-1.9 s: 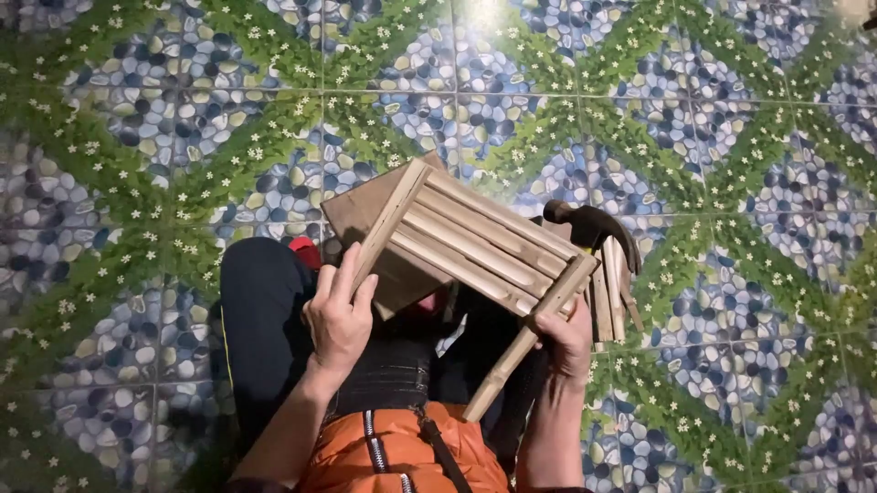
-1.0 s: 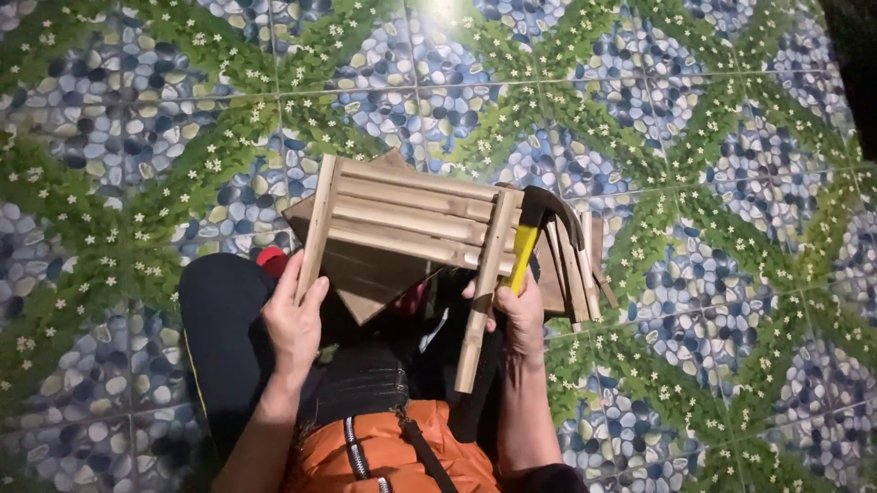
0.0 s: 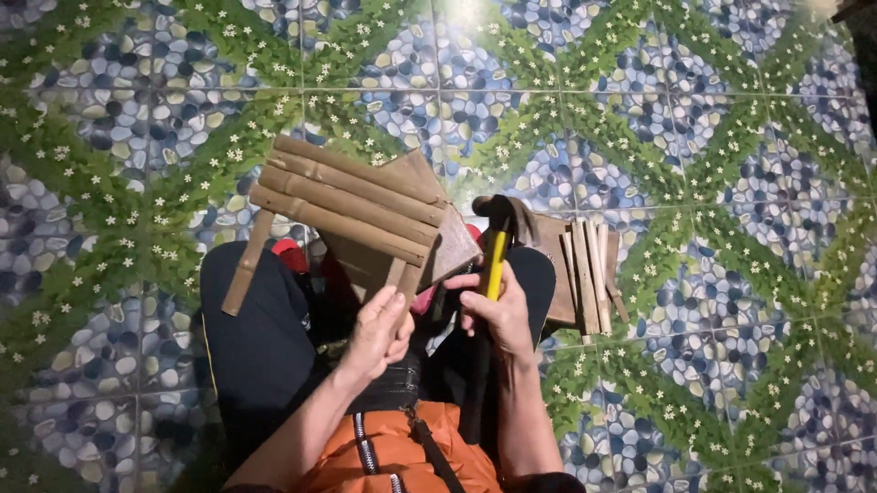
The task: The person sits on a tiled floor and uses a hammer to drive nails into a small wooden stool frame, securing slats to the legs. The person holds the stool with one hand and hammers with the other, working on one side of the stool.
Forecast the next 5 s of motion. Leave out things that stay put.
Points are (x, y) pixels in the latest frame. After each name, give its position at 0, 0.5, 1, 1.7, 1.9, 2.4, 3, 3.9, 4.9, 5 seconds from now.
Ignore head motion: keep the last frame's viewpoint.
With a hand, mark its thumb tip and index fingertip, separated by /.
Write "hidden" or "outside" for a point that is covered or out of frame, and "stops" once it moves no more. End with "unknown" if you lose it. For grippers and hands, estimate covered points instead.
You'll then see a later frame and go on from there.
bamboo slatted stool frame: (348, 208) (362, 225) (378, 232) (375, 219) (366, 206) (368, 206) (372, 205) (362, 212) (363, 230) (362, 230)
yellow and black claw hammer: (489, 299) (479, 290) (474, 299) (482, 286) (486, 283) (488, 277) (490, 276) (476, 279) (465, 309) (469, 307)
left hand: (404, 296)/(409, 284) (409, 303)/(419, 310) (427, 310)/(423, 299) (309, 265)/(315, 264) (304, 261)/(309, 259) (314, 257)/(277, 228) (313, 258)/(286, 226) (306, 260)/(286, 232) (314, 270)/(292, 249) (314, 271)/(292, 250)
right hand: (463, 294)/(478, 262) (455, 272)/(463, 253) (447, 284)/(459, 261) (461, 275)/(477, 251) (468, 266)/(481, 252) (461, 275)/(481, 253) (461, 275)/(481, 251) (451, 276)/(466, 257) (442, 297)/(439, 276) (447, 295)/(447, 271)

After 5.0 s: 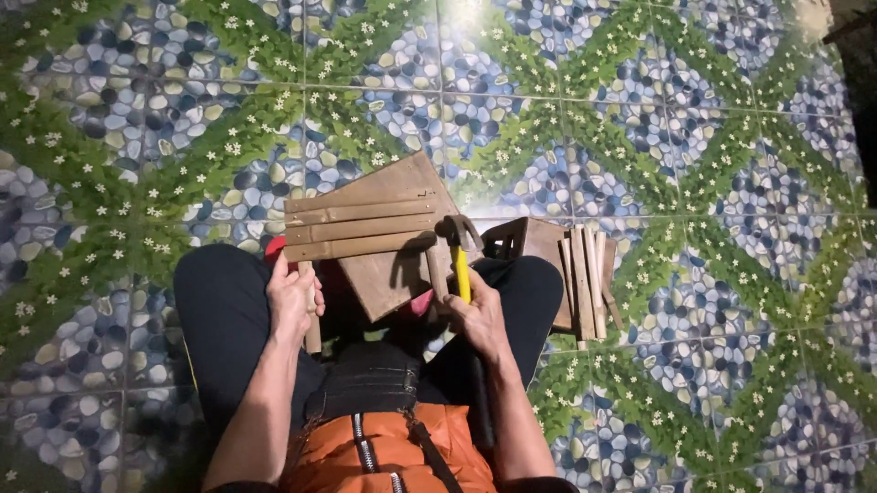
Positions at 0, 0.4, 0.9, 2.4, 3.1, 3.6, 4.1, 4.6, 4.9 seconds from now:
bamboo slatted stool frame: (360, 230) (362, 231) (359, 230) (367, 246) (369, 231) (372, 244) stops
yellow and black claw hammer: (467, 312) (462, 312) (460, 313) (484, 308) (483, 308) (481, 308) (481, 297) (495, 252) (505, 243)
left hand: (310, 270)/(288, 248) (312, 269)/(290, 248) (310, 268)/(289, 248) (311, 269)/(312, 247) (311, 268)/(307, 251) (309, 270)/(286, 250) (431, 267)/(428, 216) (417, 249)/(422, 247) (419, 237)/(420, 236)
right hand: (445, 300)/(446, 276) (442, 302)/(441, 280) (439, 300)/(439, 278) (469, 287)/(470, 262) (471, 284)/(470, 268) (469, 291)/(465, 267) (466, 280)/(462, 258) (469, 228)/(464, 227) (470, 221)/(467, 228)

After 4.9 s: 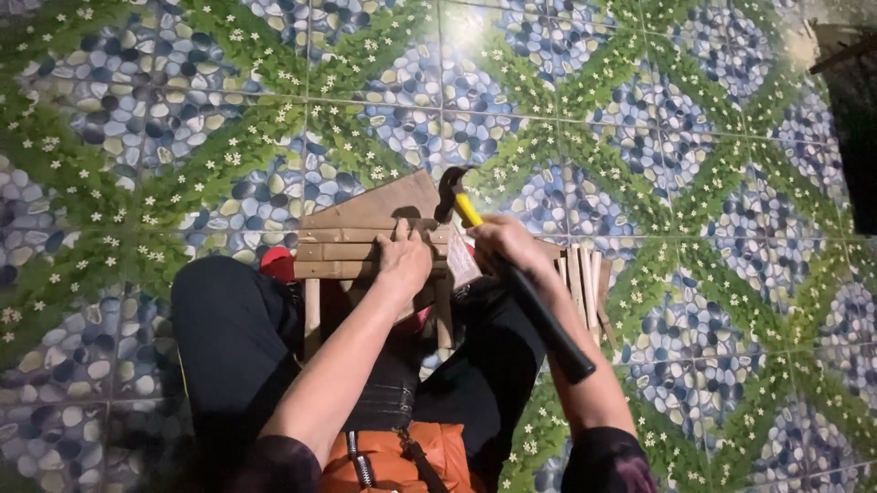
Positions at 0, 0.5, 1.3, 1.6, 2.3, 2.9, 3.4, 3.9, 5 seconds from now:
yellow and black claw hammer: (504, 260) (507, 253) (510, 242) (508, 243) (506, 254) (505, 266) (501, 267) (492, 297) (480, 303)
right hand: (471, 238)/(467, 245) (472, 230)/(470, 236) (477, 220)/(473, 224) (477, 220)/(473, 225) (477, 228)/(473, 234) (477, 244)/(471, 246) (469, 245)/(462, 245) (465, 274)/(457, 270) (452, 281)/(448, 268)

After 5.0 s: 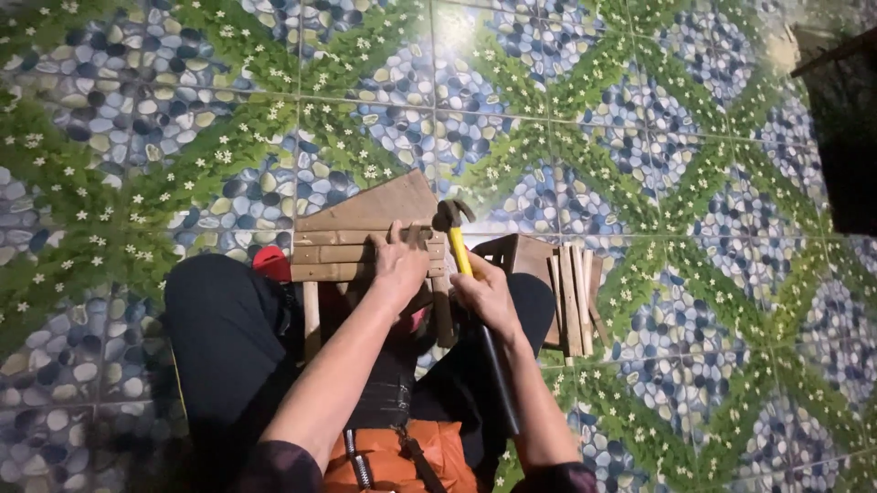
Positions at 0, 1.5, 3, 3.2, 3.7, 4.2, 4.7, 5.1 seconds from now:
yellow and black claw hammer: (477, 301) (488, 287) (485, 292) (484, 284) (494, 279) (487, 285) (485, 287) (472, 294)
right hand: (449, 279)/(445, 267) (466, 262)/(466, 243) (462, 270)/(458, 251) (461, 264)/(461, 240) (467, 261)/(467, 237) (464, 263)/(462, 241) (463, 262)/(460, 255) (449, 269)/(448, 258)

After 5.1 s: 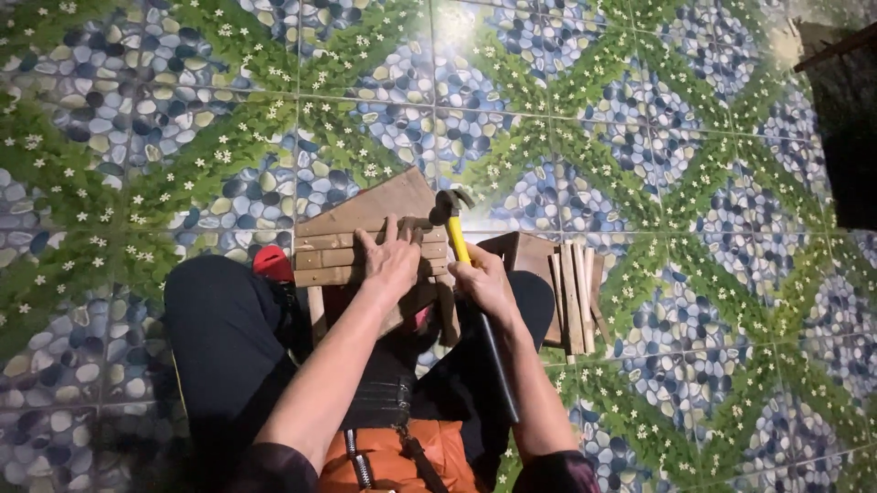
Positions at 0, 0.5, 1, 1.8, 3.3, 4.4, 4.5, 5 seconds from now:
bamboo slatted stool frame: (371, 257) (372, 259) (373, 261) (372, 261) (393, 273) (375, 243) (369, 237) (370, 247)
yellow and black claw hammer: (474, 293) (473, 292) (489, 278) stops
left hand: (407, 272)/(418, 237) (406, 272)/(420, 234) (413, 279)/(419, 239) (419, 287)/(422, 227) (393, 320)/(366, 215) (394, 279)/(436, 220) (393, 279)/(442, 229) (395, 286)/(432, 249)
right hand: (451, 268)/(449, 258) (448, 265)/(450, 252) (466, 258)/(469, 237) (481, 254)/(483, 257) stops

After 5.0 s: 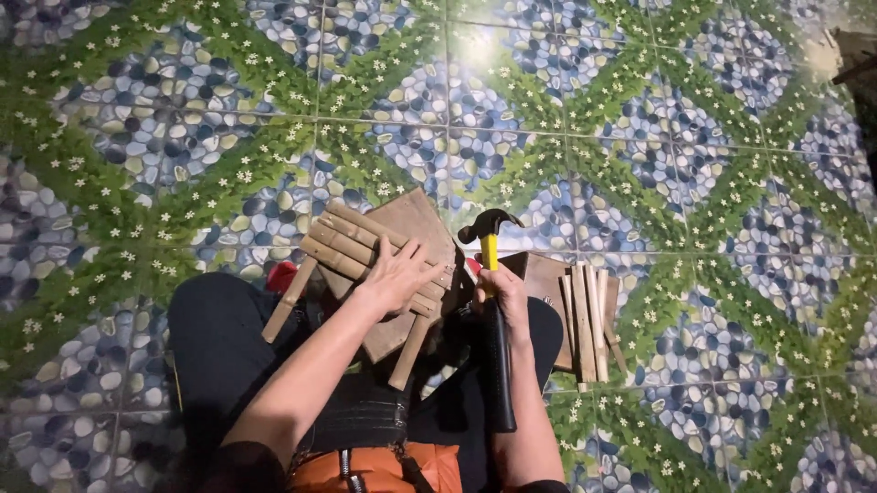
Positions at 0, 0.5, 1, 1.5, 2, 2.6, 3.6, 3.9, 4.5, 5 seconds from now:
yellow and black claw hammer: (495, 304) (492, 316) (489, 355) (487, 343) (514, 321) (526, 304) (538, 306) (537, 313) (548, 307) (546, 297)
left hand: (400, 305)/(437, 268) (413, 308)/(432, 261) (411, 280)/(425, 263) (409, 281)/(424, 260) (408, 296)/(426, 258) (419, 294)/(426, 261) (403, 281)/(429, 258) (403, 284)/(429, 260) (399, 289)/(428, 261) (403, 307)/(426, 261)
right hand: (480, 273)/(482, 277) (480, 282)/(480, 291) (476, 326)/(472, 325) (471, 316)/(466, 297) (490, 288)/(488, 291) (496, 273)/(495, 271) (518, 258)/(518, 282) (515, 265)/(520, 295) (525, 269)/(527, 281) (515, 264)/(513, 269)

